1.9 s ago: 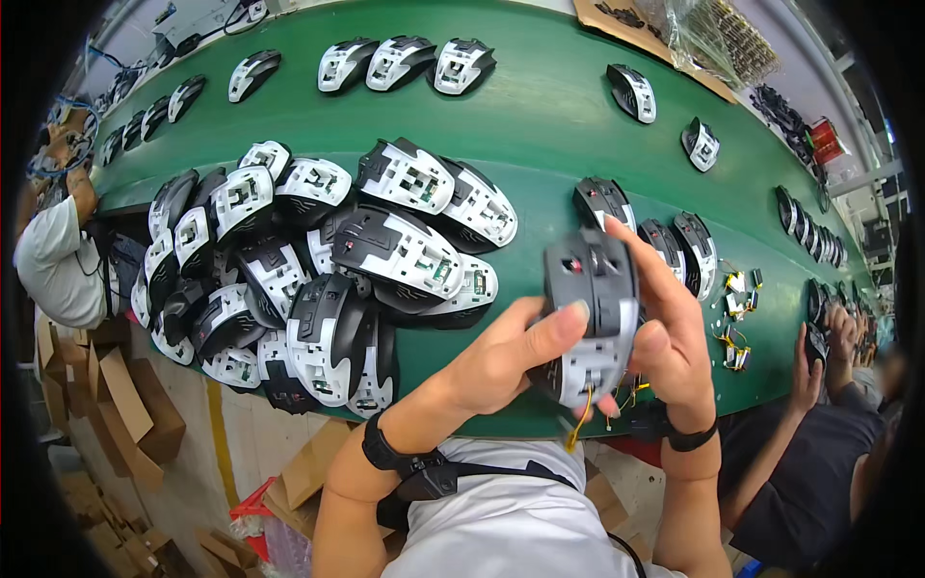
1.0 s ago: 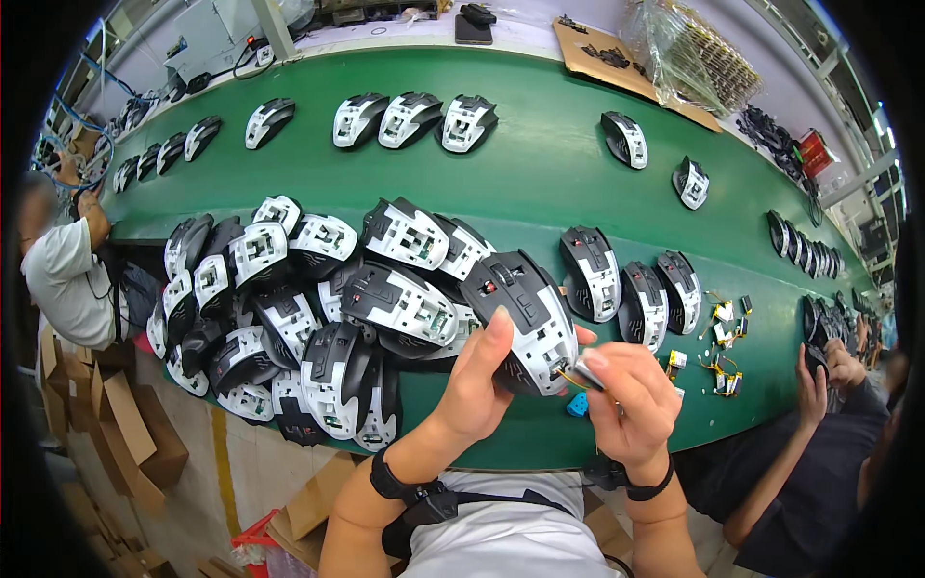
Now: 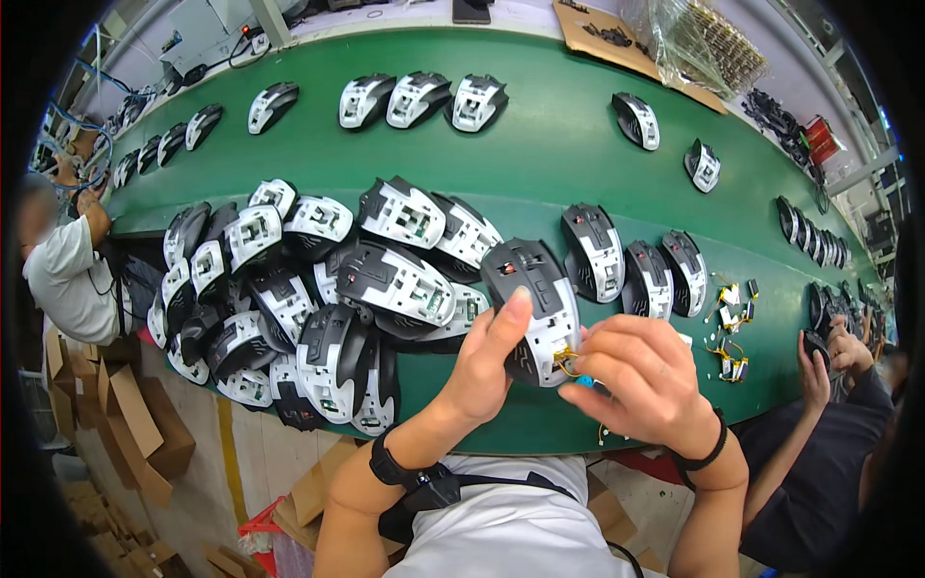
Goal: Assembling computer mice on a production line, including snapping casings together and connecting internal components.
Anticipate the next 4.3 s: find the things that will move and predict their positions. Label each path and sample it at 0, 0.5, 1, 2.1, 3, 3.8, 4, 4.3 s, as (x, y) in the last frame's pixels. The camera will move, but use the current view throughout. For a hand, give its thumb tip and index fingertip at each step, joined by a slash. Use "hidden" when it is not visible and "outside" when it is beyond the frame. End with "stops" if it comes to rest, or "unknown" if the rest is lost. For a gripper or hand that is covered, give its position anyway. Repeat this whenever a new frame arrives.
black and silver mouse: (532, 311) (498, 289) (503, 294) (681, 181) (713, 191) stops
black and silver mouse: (636, 120) (636, 120) (636, 120) (636, 120) (569, 283) (548, 312) (558, 325) (545, 324)
small battery with yellow wires: (565, 357) (546, 327) (545, 334) hidden (722, 207) stops
left hand: (508, 288)/(566, 289) (470, 292)/(536, 255) (466, 274)/(543, 269) (567, 350)/(570, 307) (524, 315)/(537, 276) (524, 300)/(567, 294) (535, 324)/(569, 293) (515, 308)/(562, 303)
right hand: (574, 380)/(590, 363) (554, 358)/(562, 343) (567, 376)/(557, 350) (667, 192)/(696, 174) (560, 332)/(569, 250) (610, 339)/(617, 317) (606, 322)/(605, 317) (584, 317)/(587, 307)

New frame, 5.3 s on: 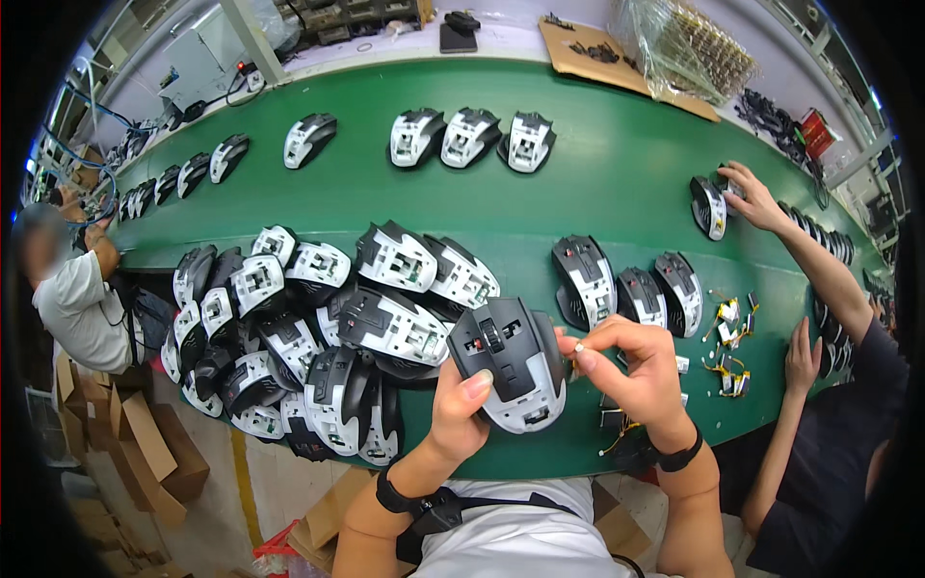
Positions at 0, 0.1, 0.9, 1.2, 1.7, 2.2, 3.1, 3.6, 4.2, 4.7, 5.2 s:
black and silver mouse: (507, 364) (506, 368) (528, 348) (530, 348) (534, 346) (532, 346) (591, 321) (590, 325) (460, 316) (508, 314) (506, 315)
small battery with yellow wires: (611, 418) (611, 420) hidden hidden hidden hidden (599, 413) hidden hidden (568, 349) (578, 347)
left hand: (479, 372)/(537, 319) (483, 379)/(537, 324) (485, 320)/(540, 314) (486, 316)/(538, 313) (488, 319)/(538, 317) (485, 321)/(538, 314) (545, 377)/(535, 284) (535, 374)/(530, 288) (451, 394)/(519, 290) (505, 349)/(529, 315) (484, 328)/(530, 315)
right hand: (580, 358)/(577, 351) (581, 359)/(576, 357) (575, 395)/(570, 389) (575, 400)/(567, 386) (573, 400)/(569, 395) (570, 421)/(557, 394) (576, 361)/(623, 274) (560, 379)/(616, 284) (527, 425)/(515, 356) (564, 366)/(559, 329) (563, 364)/(585, 315)

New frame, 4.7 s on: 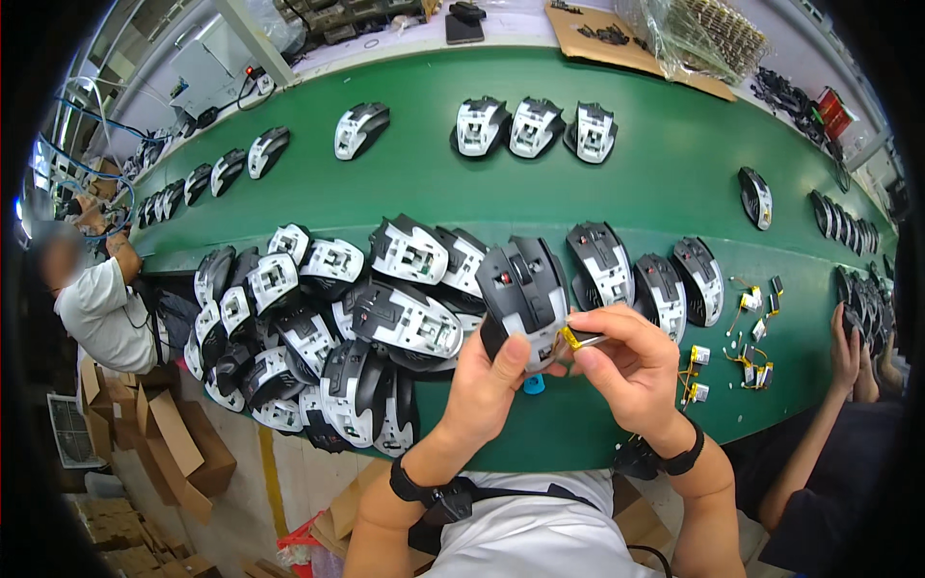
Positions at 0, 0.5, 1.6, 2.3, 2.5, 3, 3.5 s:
black and silver mouse: (523, 301) (520, 302) (532, 309) (509, 297) stops
small battery with yellow wires: (581, 337) (591, 336) (550, 349) (533, 342) stops
left hand: (514, 338)/(543, 301) (493, 316)/(544, 302) (525, 315)/(553, 323) (473, 309)/(535, 288) (458, 302)/(530, 282) (470, 301)/(524, 289) (470, 299)/(527, 284)
right hand: (578, 355)/(572, 316) (577, 352)/(598, 301) (561, 357)/(575, 348) (536, 361)/(548, 352) (538, 368)/(537, 350) (557, 379)/(535, 348) (572, 367)/(544, 353)

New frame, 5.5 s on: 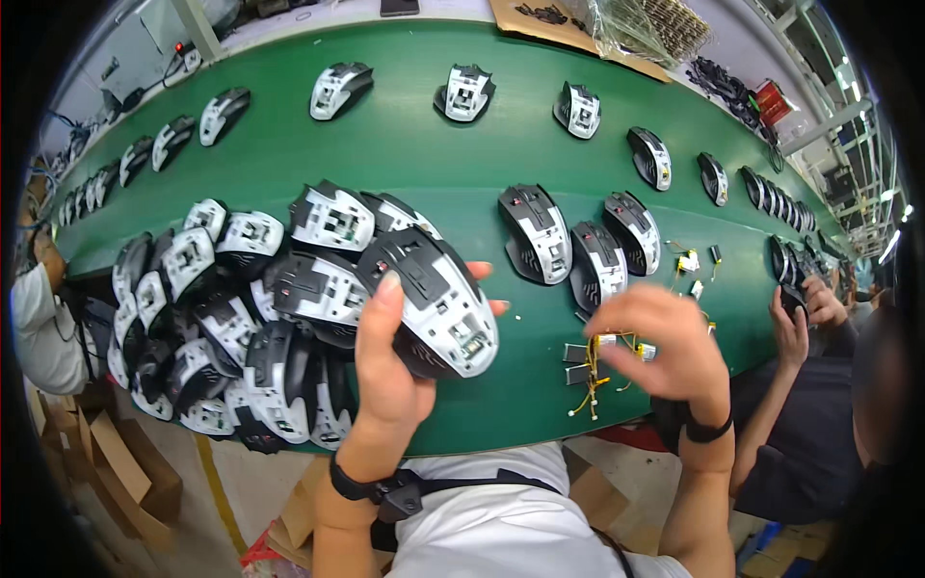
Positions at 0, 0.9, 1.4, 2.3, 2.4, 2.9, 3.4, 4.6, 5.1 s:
black and silver mouse: (429, 302) (475, 323) (457, 309) (459, 318) (458, 312) (441, 307) (515, 279) (527, 274) (428, 260)
small battery with yellow wires: (575, 353) hidden hidden hidden hidden hidden (552, 386) hidden hidden
left hand: (377, 278)/(455, 255) (451, 323)/(482, 243) (424, 284)/(471, 242) (441, 273)/(483, 279) (436, 263)/(482, 276) (409, 269)/(470, 269) (467, 294)/(489, 267) (503, 337)/(488, 268) (410, 310)/(432, 233)
right hand: (606, 351)/(597, 330) (541, 331)/(544, 326) (543, 348)/(551, 340) (533, 374)/(531, 365) (534, 368)/(536, 358) (504, 366)/(491, 362) (523, 291)/(527, 224) (512, 331)/(573, 210) (513, 323)/(500, 280)

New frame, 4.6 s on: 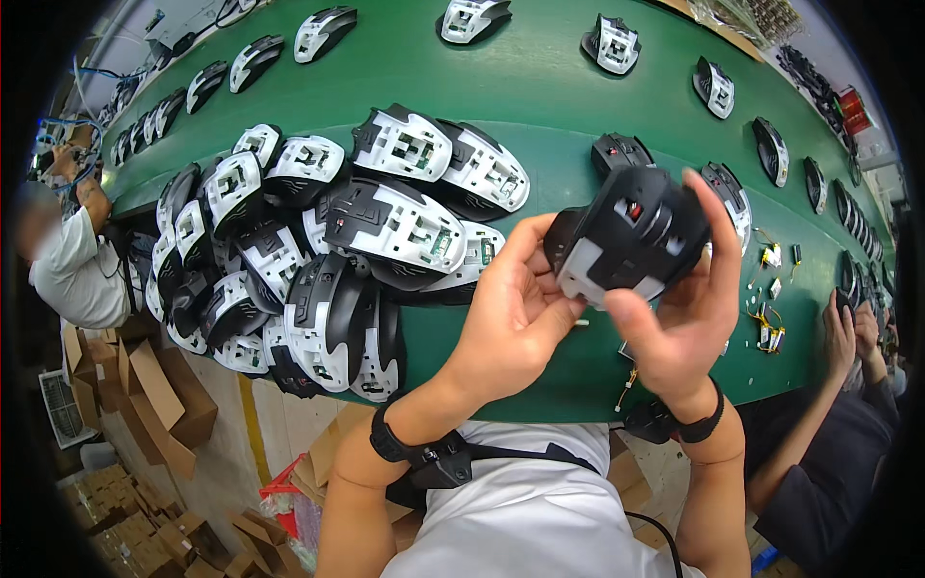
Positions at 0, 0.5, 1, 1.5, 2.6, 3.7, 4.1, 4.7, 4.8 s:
black and silver mouse: (629, 236) (511, 208) (538, 222) (536, 218) (545, 234) (540, 231) (522, 219) (532, 228) (529, 227)
small battery with yellow wires: hidden hidden (618, 226) (583, 280) (565, 305) (564, 287) (551, 266) (559, 279) (555, 277)
left hand: (586, 304)/(580, 221) (493, 259)/(520, 171) (527, 269)/(543, 193) (500, 220)/(551, 189) (524, 235)/(551, 216) (524, 224)/(550, 212) (471, 213)/(538, 196) (495, 218)/(541, 205) (496, 220)/(540, 211)
right hand: (603, 300)/(686, 171) (600, 289)/(588, 238) (637, 251)/(631, 208) (611, 287)/(629, 266) (587, 330)/(593, 307) (588, 307)/(605, 294) (570, 307)/(581, 286) (612, 296)/(610, 269) (587, 308)/(577, 285)

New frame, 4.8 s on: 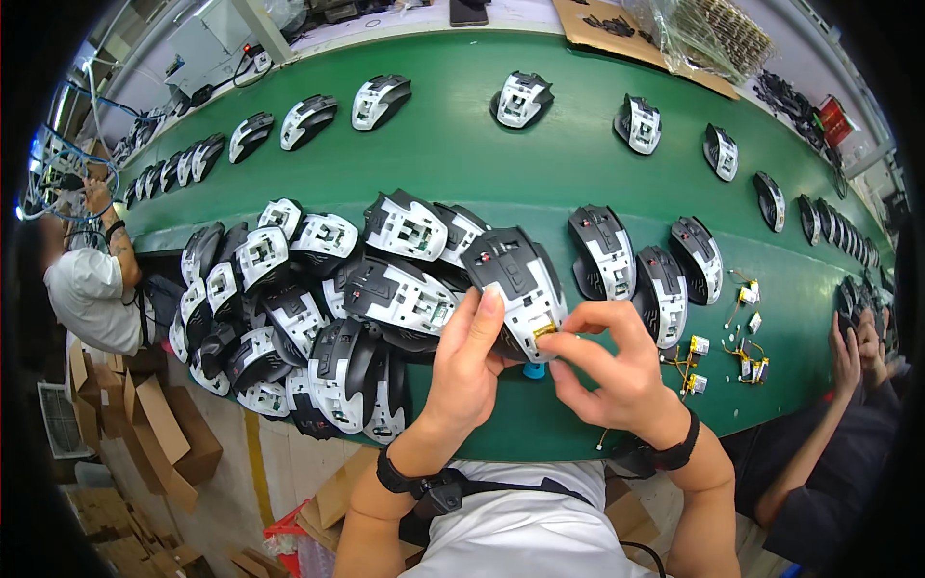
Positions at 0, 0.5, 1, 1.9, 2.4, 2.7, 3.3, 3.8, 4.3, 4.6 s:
black and silver mouse: (515, 292) (552, 290) (679, 148) (703, 158) stops
black and silver mouse: (637, 124) (637, 124) (637, 124) (526, 316) (525, 323) (529, 321) (511, 325) (513, 322) (515, 320) (522, 319)
small battery with yellow wires: (543, 332) hidden hidden (713, 172) stops
small battery with yellow wires: (609, 393) (609, 393) (609, 393) (609, 393) (609, 393) (605, 400) (595, 419) (584, 436) (590, 446) (584, 450)
left hand: (483, 289)/(523, 277) (536, 347)/(532, 273) (559, 349)/(565, 312) (527, 335)/(537, 271) (497, 302)/(559, 291) (504, 300)/(562, 307) (459, 338)/(535, 262) (467, 346)/(534, 260) (461, 338)/(534, 257) (461, 292)/(544, 268)
right hand: (565, 359)/(552, 340) (545, 366)/(573, 260) (676, 141)/(692, 139) (557, 382)/(549, 330) (617, 437)/(611, 427) (624, 385)/(626, 380) (596, 372)/(599, 363) (594, 338)/(602, 328) (605, 330)/(617, 325) (584, 366)/(588, 358)

